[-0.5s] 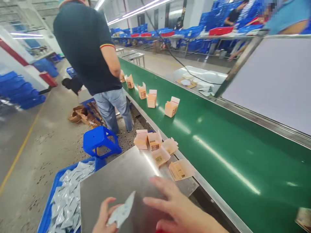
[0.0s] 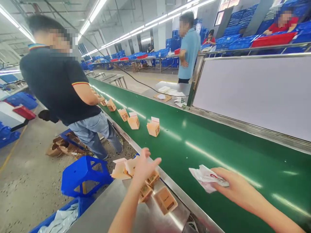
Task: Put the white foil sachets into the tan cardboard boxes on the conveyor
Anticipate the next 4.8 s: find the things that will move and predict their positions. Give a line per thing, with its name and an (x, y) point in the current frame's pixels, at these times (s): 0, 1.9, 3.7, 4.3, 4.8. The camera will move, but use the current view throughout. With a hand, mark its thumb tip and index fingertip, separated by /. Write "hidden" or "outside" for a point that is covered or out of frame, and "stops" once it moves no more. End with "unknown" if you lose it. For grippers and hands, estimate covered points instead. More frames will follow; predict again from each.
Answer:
right hand: (213, 184)/(208, 182) outside outside outside outside

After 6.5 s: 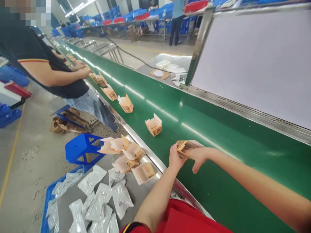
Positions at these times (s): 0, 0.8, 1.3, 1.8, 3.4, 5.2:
tan cardboard box: (187, 149) (166, 135) (166, 135) (166, 135) hidden hidden
white foil sachet: (116, 176) (110, 175) (171, 164) hidden hidden hidden
tan cardboard box: hidden (280, 199) (280, 199) (177, 146) (138, 131) hidden
left hand: (189, 160)/(182, 145) (113, 175)/(111, 168) (162, 159)/(163, 156) (180, 150)/(173, 140) (114, 214)/(122, 196) (103, 210)/(110, 193)
right hand: (185, 146)/(187, 146) (206, 181)/(203, 175) (180, 168)/(175, 158) (182, 144)/(179, 145) (156, 202)/(146, 189) (151, 188)/(145, 182)

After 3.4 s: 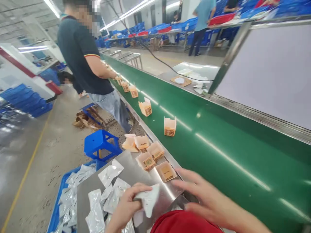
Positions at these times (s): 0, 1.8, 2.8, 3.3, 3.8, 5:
tan cardboard box: hidden (246, 185) (168, 122) (146, 105) stops
white foil sachet: hidden (126, 232) (123, 230) (121, 229) (131, 224) hidden
tan cardboard box: (166, 172) (166, 172) (166, 172) (166, 172) (166, 172) (196, 189)
left hand: (142, 204)/(149, 188) (123, 202)/(128, 187) (164, 129)/(159, 117) (125, 191)/(119, 190) (132, 232)/(133, 218) (195, 198)/(186, 175)
right hand: (191, 200)/(179, 184) (182, 186)/(175, 179) (168, 131)/(165, 132) unknown

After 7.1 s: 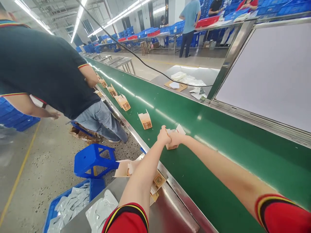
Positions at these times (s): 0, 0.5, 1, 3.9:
tan cardboard box: (174, 138) (147, 136) (147, 136) hidden
left hand: (170, 140)/(166, 128) outside outside outside

